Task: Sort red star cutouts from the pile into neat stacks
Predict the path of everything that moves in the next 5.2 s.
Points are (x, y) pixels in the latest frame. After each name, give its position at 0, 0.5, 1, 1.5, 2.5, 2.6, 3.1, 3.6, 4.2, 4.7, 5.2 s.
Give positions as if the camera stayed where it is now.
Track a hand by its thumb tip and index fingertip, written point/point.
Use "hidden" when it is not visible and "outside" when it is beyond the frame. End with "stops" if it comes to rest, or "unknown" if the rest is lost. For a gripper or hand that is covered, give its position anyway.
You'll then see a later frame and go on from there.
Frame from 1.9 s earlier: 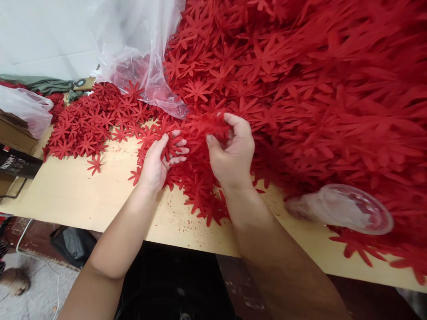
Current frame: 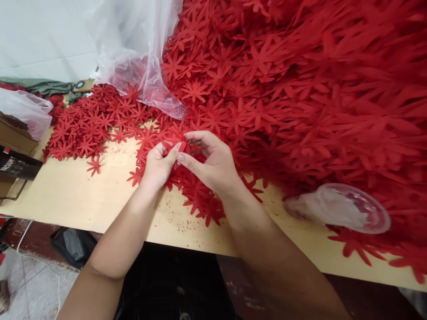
stack of red star cutouts: (177, 144) (180, 143) (178, 141) (176, 140) (175, 146) (173, 145) (184, 152) (179, 146) (180, 146) (185, 148) (171, 146)
red star cutout: hidden (211, 123) (211, 128) (212, 132) (215, 123) hidden hidden hidden hidden hidden hidden
red star cutout: hidden hidden hidden hidden hidden hidden (203, 127) (237, 101) hidden hidden hidden
left hand: (185, 142)/(182, 146) (191, 143)/(181, 155) (188, 143)/(178, 149) (184, 139)/(179, 146) (188, 142)/(177, 150) (186, 141)/(177, 154) (200, 149)/(194, 155) (190, 146)/(192, 144) (175, 135)/(184, 156) (195, 147)/(193, 149) (179, 139)/(177, 151)
right hand: (174, 157)/(182, 142) (213, 128)/(217, 131) (209, 132)/(222, 128) (218, 122)/(227, 144) (217, 126)/(224, 115) (209, 132)/(212, 119) (208, 129)/(204, 144) (246, 114)/(245, 111) (182, 148)/(184, 146) (222, 122)/(220, 132) (213, 132)/(227, 112)

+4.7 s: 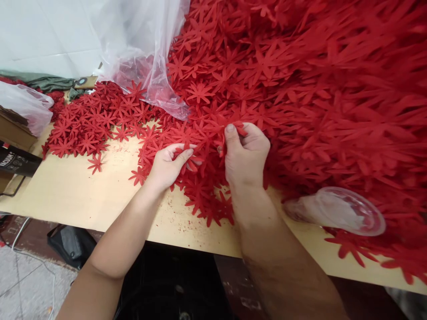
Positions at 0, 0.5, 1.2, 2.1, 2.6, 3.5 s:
stack of red star cutouts: (188, 148) (174, 145) hidden hidden hidden hidden
stack of red star cutouts: hidden hidden hidden (119, 116) (111, 118) (153, 154)
left hand: (199, 147)/(196, 150) (183, 139)/(180, 151) (140, 128)/(135, 119) (115, 109)/(115, 104) (106, 115)/(108, 122) (150, 151)/(172, 143)
right hand: (226, 123)/(223, 133) (216, 133)/(230, 113) (192, 140)/(192, 131) (192, 137)/(186, 138) (321, 198)/(320, 191) (149, 173)/(148, 149)

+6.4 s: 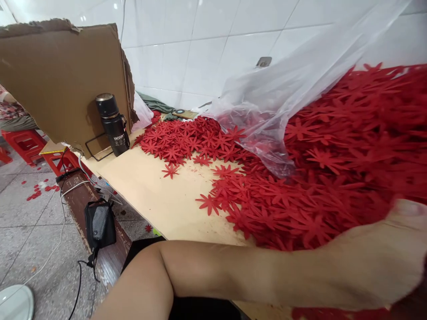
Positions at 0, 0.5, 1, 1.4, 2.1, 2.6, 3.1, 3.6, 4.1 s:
stack of red star cutouts: hidden hidden (395, 206) (339, 185) (322, 193) (344, 201) (301, 184) (302, 180) (310, 174)

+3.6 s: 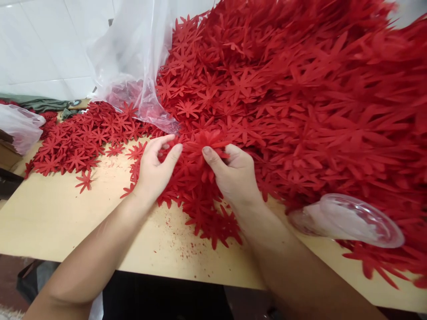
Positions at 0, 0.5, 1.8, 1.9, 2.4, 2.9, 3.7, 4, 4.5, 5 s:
stack of red star cutouts: (171, 149) (172, 142) (190, 159) (184, 157) (180, 150) (171, 151) (182, 159) (191, 156) (179, 151) (180, 145)
left hand: (181, 147)/(178, 140) (174, 142)/(168, 146) (203, 159)/(192, 155) (195, 157)/(186, 153) (189, 152)/(181, 149) (181, 150)/(175, 148) (197, 161)/(194, 159) (198, 159)/(190, 158) (185, 152)/(180, 155) (181, 148)/(175, 149)
right hand: (201, 146)/(203, 152) (191, 156)/(195, 152) (194, 153)/(202, 158) (193, 153)/(198, 154) (192, 153)/(201, 167) (201, 153)/(213, 124) (208, 143)/(220, 159) (194, 155)/(201, 160) (204, 147)/(204, 152) (205, 145)/(209, 153)

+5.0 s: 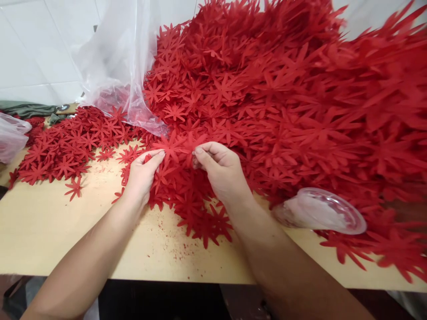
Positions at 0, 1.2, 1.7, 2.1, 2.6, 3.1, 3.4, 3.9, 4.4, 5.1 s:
stack of red star cutouts: (168, 149) (165, 155) (165, 157) (163, 159) (174, 160) (160, 156) (173, 154) (163, 161) (178, 157) (173, 157)
left hand: (169, 152)/(164, 153) (171, 154)/(163, 162) (174, 157)/(167, 161) (174, 157)/(168, 161) (181, 160)/(174, 165) (169, 148)/(164, 157) (178, 153)/(171, 157) (158, 145)/(166, 152) (184, 164)/(180, 158) (178, 156)/(167, 160)
right hand: (191, 149)/(195, 156) (204, 140)/(209, 158) (197, 148)/(203, 143) (191, 152)/(196, 133) (178, 162)/(182, 162) (174, 171)/(180, 148) (182, 161)/(182, 161) (180, 164)/(192, 135) (188, 157)/(186, 161) (201, 148)/(199, 153)

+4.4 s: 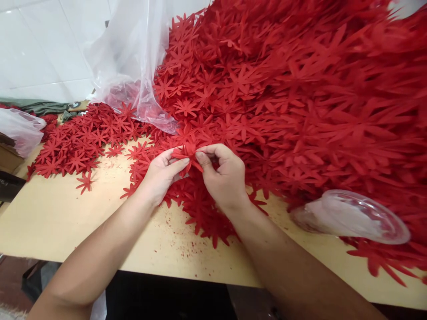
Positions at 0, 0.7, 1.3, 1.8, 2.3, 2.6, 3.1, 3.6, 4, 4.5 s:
stack of red star cutouts: (188, 153) (183, 153) (170, 152) (181, 154) (173, 152) (172, 151) (190, 157) (172, 152) (180, 153) (188, 151)
red star cutout: hidden hidden hidden hidden (212, 137) (223, 132) hidden hidden hidden hidden
left hand: (194, 160)/(191, 154) (188, 152)/(177, 156) (179, 152)/(169, 150) (186, 160)/(180, 151) (182, 154)/(177, 147) (183, 154)/(178, 147) (197, 160)/(193, 154) (185, 150)/(177, 152) (185, 150)/(183, 145) (192, 156)/(186, 150)
right hand: (199, 153)/(197, 157) (213, 144)/(211, 149) (233, 138)/(235, 140) (189, 161)/(188, 151) (220, 142)/(223, 138) (222, 136)/(223, 147) (197, 152)/(201, 165) (228, 136)/(229, 135) (183, 162)/(185, 154) (182, 164)/(188, 147)

